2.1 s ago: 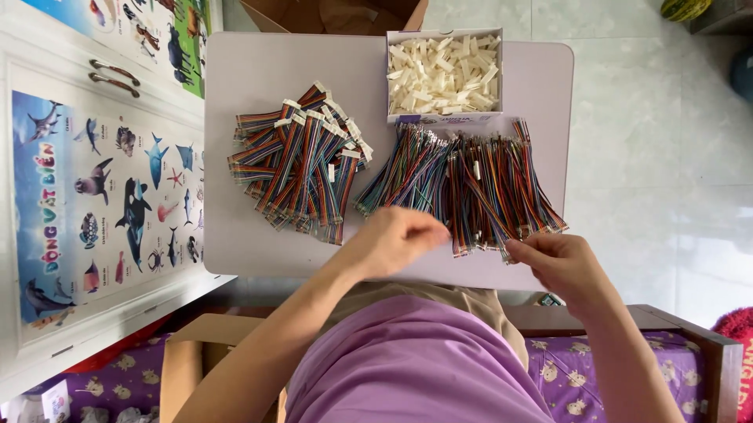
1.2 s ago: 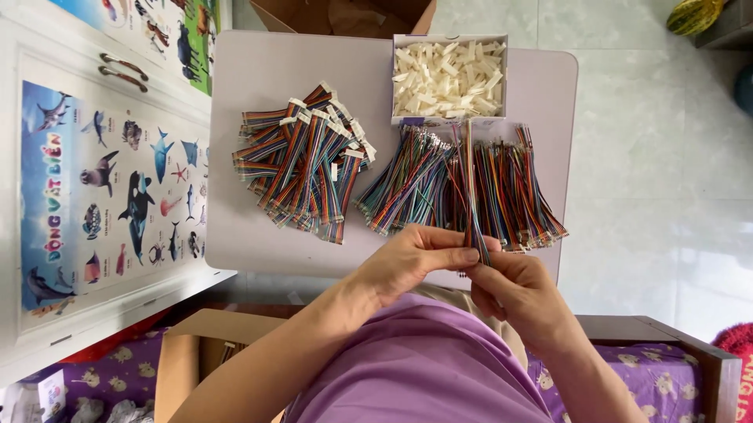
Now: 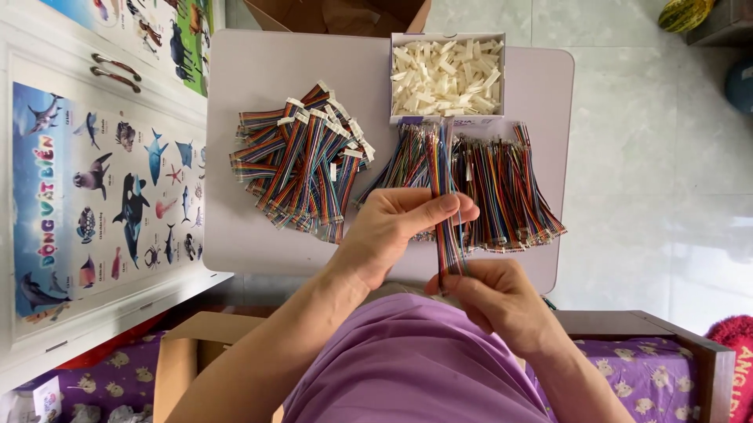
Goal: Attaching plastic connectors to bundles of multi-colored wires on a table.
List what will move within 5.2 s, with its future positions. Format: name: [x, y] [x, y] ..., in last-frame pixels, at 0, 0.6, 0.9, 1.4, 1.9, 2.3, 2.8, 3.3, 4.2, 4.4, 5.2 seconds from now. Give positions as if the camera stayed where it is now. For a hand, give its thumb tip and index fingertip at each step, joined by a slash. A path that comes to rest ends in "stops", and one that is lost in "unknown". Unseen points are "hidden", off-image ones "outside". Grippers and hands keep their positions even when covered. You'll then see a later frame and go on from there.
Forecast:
multi-colored ribbon wire bundle: [445, 206] [432, 220] [431, 268] [419, 267] [414, 269] [423, 269] [401, 250] [397, 277] [390, 285] [390, 285] [383, 280]
white plastic connector: hidden hidden hidden hidden hidden hidden [470, 237] [454, 242] [459, 252] [460, 254] [454, 254]
left hand: [445, 196]/[459, 195] [425, 170]/[447, 170] [472, 240]/[479, 242] [458, 233]/[469, 233] [453, 234]/[463, 237] [460, 227]/[476, 235] [430, 214]/[443, 222] [438, 248]/[449, 255] [442, 263]/[446, 276] [441, 263]/[445, 277] [438, 262]/[438, 274]
right hand: [451, 280]/[433, 290] [434, 295]/[416, 296] [495, 200]/[465, 214] [494, 193]/[486, 249] [495, 200]/[495, 248] [477, 202]/[458, 206] [484, 226]/[466, 189] [470, 245]/[452, 242] [477, 253]/[455, 243] [478, 254]/[455, 244] [469, 252]/[452, 244]

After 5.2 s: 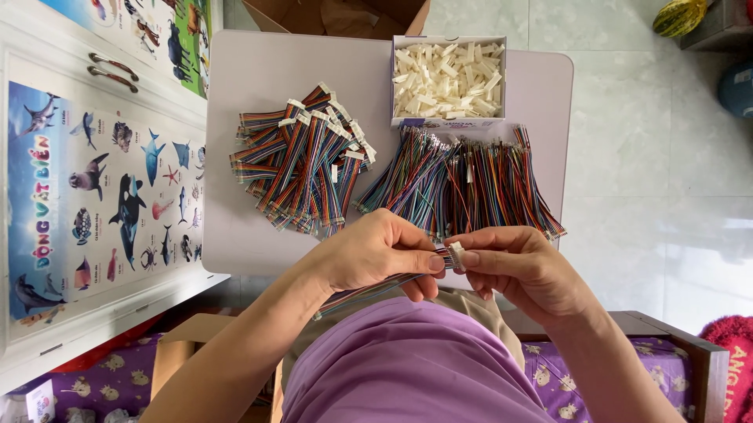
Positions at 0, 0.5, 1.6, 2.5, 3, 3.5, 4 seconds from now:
multi-colored ribbon wire bundle: [386, 282] [382, 285] [384, 287] [388, 281] [387, 286] [393, 264] [393, 254]
white plastic connector: [456, 256] [454, 258] [452, 265] [457, 247] [455, 250] [447, 242] [440, 233]
left hand: [441, 264]/[442, 276] [438, 267]/[439, 278] [440, 270]/[437, 280] [441, 256]/[448, 264] [442, 258]/[445, 266] [440, 253]/[430, 260] [433, 252]/[422, 260]
right hand: [472, 254]/[455, 246] [467, 254]/[452, 246] [460, 272]/[451, 262] [461, 254]/[457, 248] [459, 258]/[455, 253] [452, 248]/[446, 244] [445, 242]/[438, 237]

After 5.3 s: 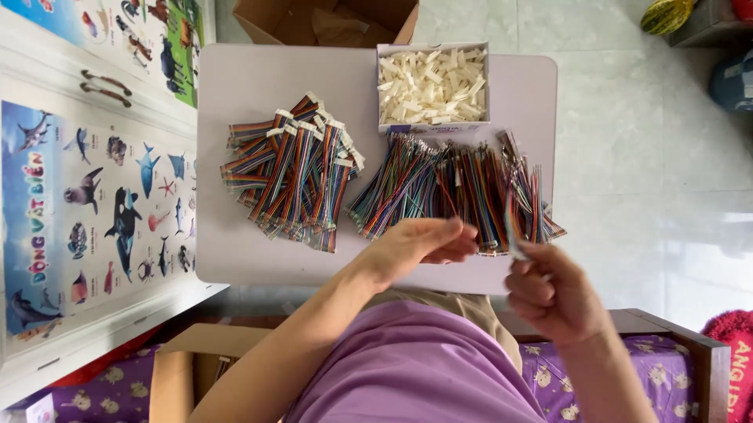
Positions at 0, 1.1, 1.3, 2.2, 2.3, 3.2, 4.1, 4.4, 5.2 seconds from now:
multi-colored ribbon wire bundle: [512, 214] [490, 231] [464, 198] [426, 259] [421, 263] [407, 269] [405, 257] [397, 269] [377, 286]
white plastic connector: hidden hidden hidden hidden hidden hidden hidden [451, 225] [441, 240]
left hand: [456, 234]/[471, 244] [484, 278]/[488, 280] [464, 244]/[469, 247] [458, 230]/[466, 236] [452, 231]/[461, 237] [440, 237]/[450, 238] [432, 222]/[444, 233] [425, 241]/[437, 245] [419, 266]/[424, 278]
right hand: [531, 245]/[533, 271] [500, 279]/[492, 292] [475, 256]/[465, 267] [475, 187]/[448, 205] [475, 188]/[445, 212] [467, 196]/[434, 218] [476, 197]/[442, 199] [459, 240]/[447, 201] [451, 237]/[433, 234]

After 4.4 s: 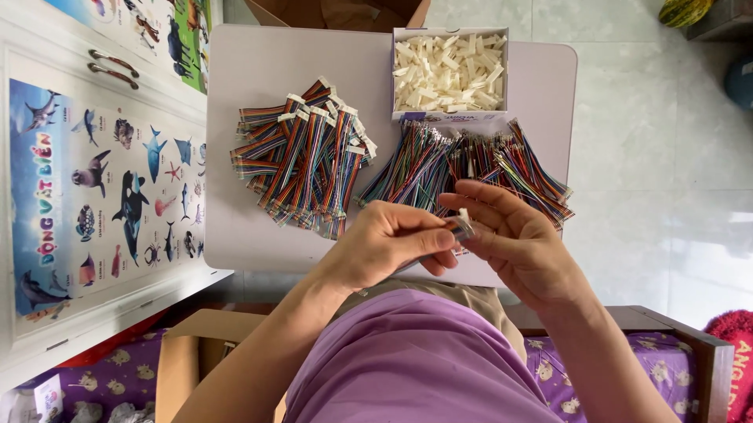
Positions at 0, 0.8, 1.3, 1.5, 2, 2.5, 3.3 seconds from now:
multi-colored ribbon wire bundle: [409, 258] [389, 275] [382, 269] [381, 271] [384, 265] [383, 257] [386, 251]
white plastic connector: [464, 216] [452, 231] [448, 240] [446, 238] [449, 242] [442, 232] [435, 231]
left hand: [438, 231]/[450, 235] [432, 256]/[435, 268] [428, 252]/[427, 266] [430, 249]/[432, 261] [432, 252]/[434, 260] [433, 252]/[433, 259] [424, 241]/[413, 257]
right hand: [472, 231]/[460, 191] [463, 228]/[444, 225] [465, 236]/[438, 228] [464, 235]/[440, 226] [465, 239]/[449, 234] [450, 234]/[442, 230] [442, 235]/[435, 230]

